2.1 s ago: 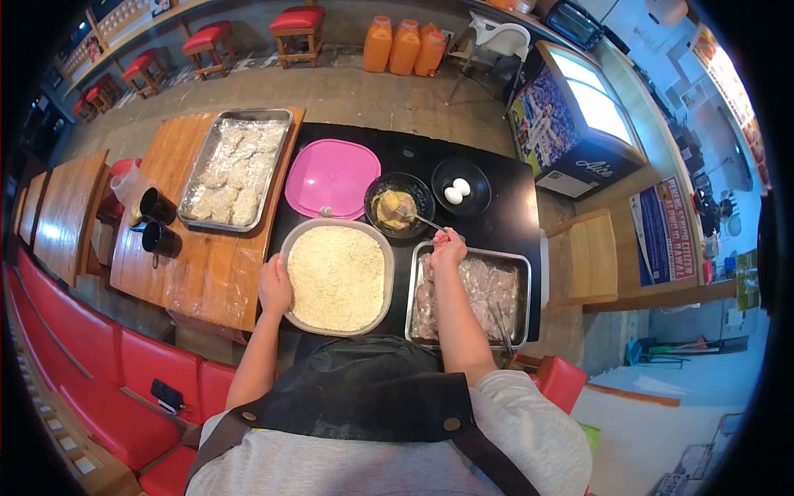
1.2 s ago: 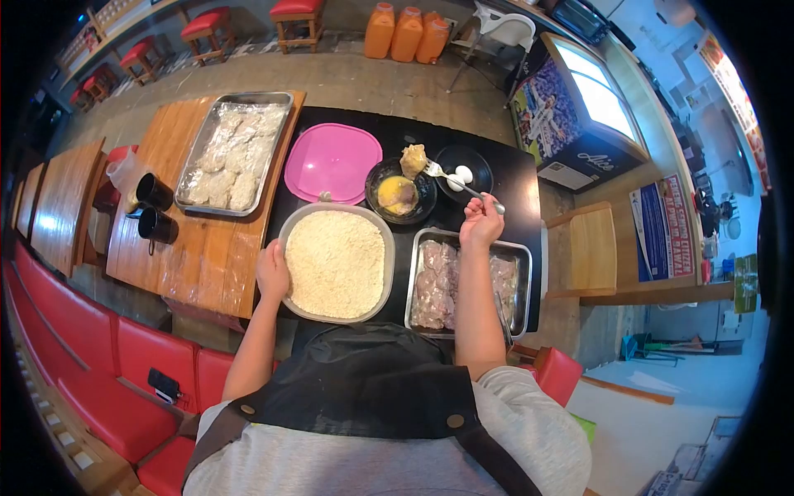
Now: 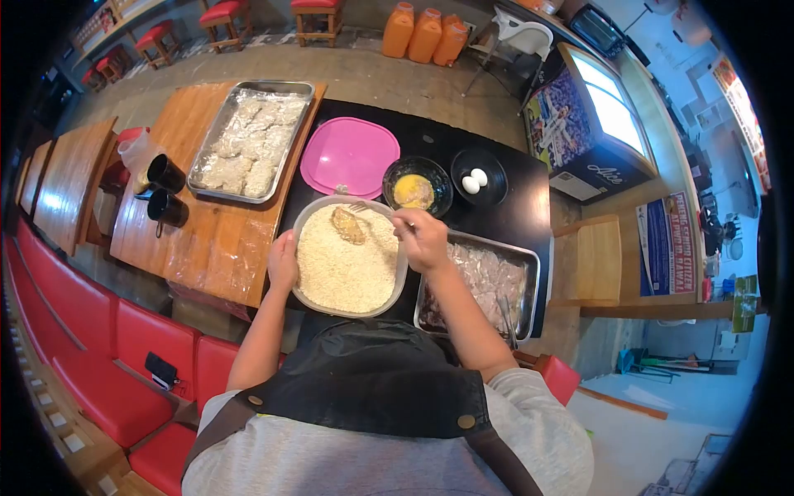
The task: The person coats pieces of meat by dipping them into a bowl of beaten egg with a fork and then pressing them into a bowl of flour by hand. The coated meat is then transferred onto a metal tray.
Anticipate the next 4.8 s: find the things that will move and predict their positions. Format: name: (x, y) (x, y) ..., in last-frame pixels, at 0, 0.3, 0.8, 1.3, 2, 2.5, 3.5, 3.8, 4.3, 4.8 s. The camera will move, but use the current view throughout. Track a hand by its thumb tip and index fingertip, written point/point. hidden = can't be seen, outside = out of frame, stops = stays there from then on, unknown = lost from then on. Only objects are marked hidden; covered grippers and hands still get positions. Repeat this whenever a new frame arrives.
metal fork: (382, 217) (430, 214) (450, 202) (459, 202) (441, 203) (446, 196) (446, 189) (450, 192) (444, 196) (461, 182)
right hand: (396, 216)/(397, 210) (457, 205)/(454, 205) (474, 196)/(469, 196) (484, 195)/(481, 197) (467, 201)/(465, 202) (462, 187)/(459, 189) (471, 184)/(469, 184) (469, 182)/(466, 184) (457, 185)/(454, 187) (479, 178)/(475, 177)

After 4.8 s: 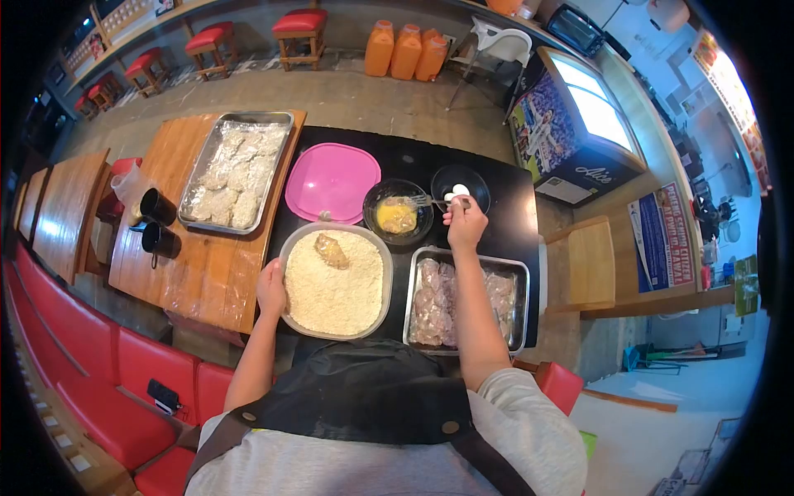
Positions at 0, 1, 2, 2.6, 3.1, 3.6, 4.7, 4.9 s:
metal fork: (438, 201) (428, 220) (422, 223) (419, 234) (420, 227) (416, 225) (420, 219) (420, 219)
small rounded piece of raw meat: hidden hidden (401, 208) (399, 207) (395, 215) (394, 218) (383, 205) (381, 204)
right hand: (456, 196)/(452, 195) (450, 211)/(448, 212) (432, 227)/(431, 224) (422, 236)/(420, 232) (428, 227)/(425, 224) (429, 219)/(426, 218) (441, 216)/(440, 216) (441, 215)/(440, 215)

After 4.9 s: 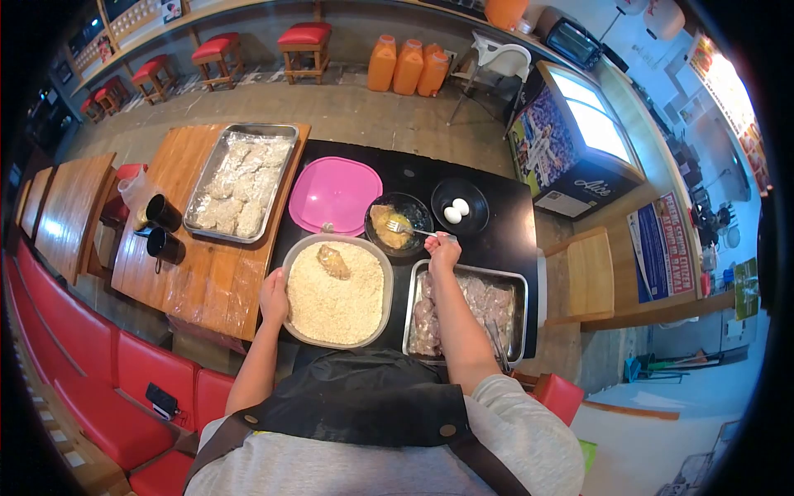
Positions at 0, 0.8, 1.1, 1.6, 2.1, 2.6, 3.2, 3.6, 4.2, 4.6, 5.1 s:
metal fork: (421, 232) (420, 231) (418, 234) (424, 231) (439, 235) (437, 229) (439, 237) (426, 234) (427, 235) (429, 235) (426, 229)
right hand: (441, 228)/(440, 228) (439, 230)/(439, 230) (437, 235)/(438, 235) (442, 234)/(441, 233) (462, 239)/(460, 237) (452, 223)/(448, 224) (459, 232)/(453, 233) (449, 233)/(446, 232) (444, 231)/(443, 231) (448, 236)/(447, 236) (443, 228)/(444, 227)

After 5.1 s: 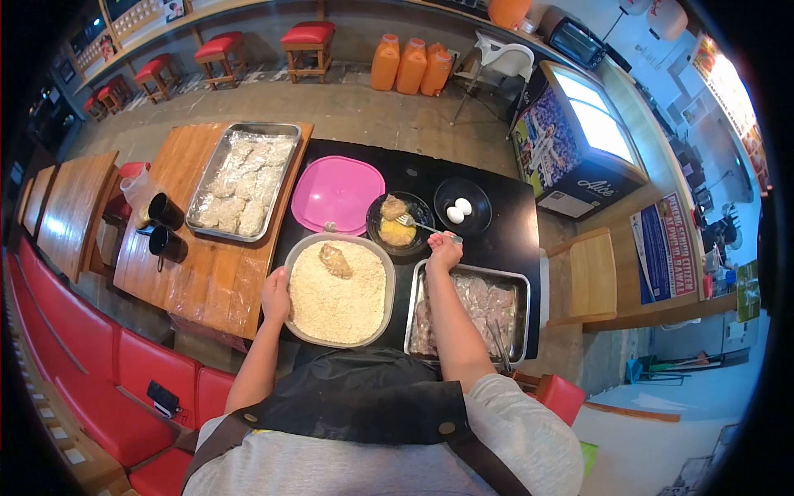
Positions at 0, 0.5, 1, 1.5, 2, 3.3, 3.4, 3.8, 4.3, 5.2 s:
metal fork: (428, 228) (431, 226) (438, 230) (457, 223) (431, 238) (438, 226) (436, 230) (423, 232) (419, 231) (454, 212)
small rounded piece of raw meat: (393, 207) (392, 208) (397, 210) (413, 199) (378, 228) (308, 295) stops
large irregular piece of raw meat: hidden hidden hidden hidden hidden (394, 229) (394, 229) (381, 226) (377, 219) (402, 192)
right hand: (445, 228)/(447, 227) (450, 225)/(450, 224) (460, 233)/(459, 232) (484, 227)/(482, 226) (461, 234)/(458, 233) (455, 215)/(453, 215) (457, 217)/(454, 217) (445, 225)/(445, 225) (439, 226)/(438, 227) (484, 214)/(483, 214)

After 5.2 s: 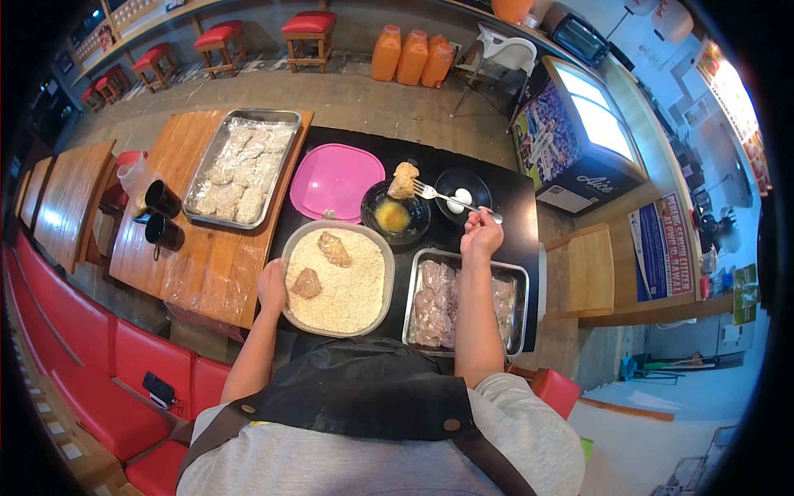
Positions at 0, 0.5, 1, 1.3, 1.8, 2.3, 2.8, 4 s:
metal fork: (455, 202) (457, 206) (458, 210) (453, 218) (434, 248) (397, 274) (420, 223) (403, 230)
large irregular piece of raw meat: (403, 180) (405, 185) (407, 190) (406, 201) (370, 245) (350, 297) stops

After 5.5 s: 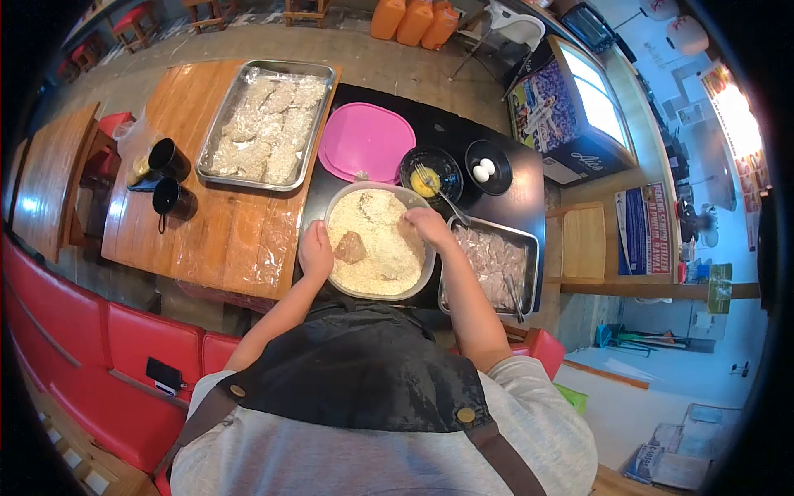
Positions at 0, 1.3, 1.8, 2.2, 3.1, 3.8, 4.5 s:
right hand: (404, 214)/(401, 218) (398, 217)/(398, 216) (396, 202)/(388, 205) (402, 205)/(401, 206) (387, 199)/(385, 197) (370, 213)/(378, 198) (384, 193)/(378, 189)

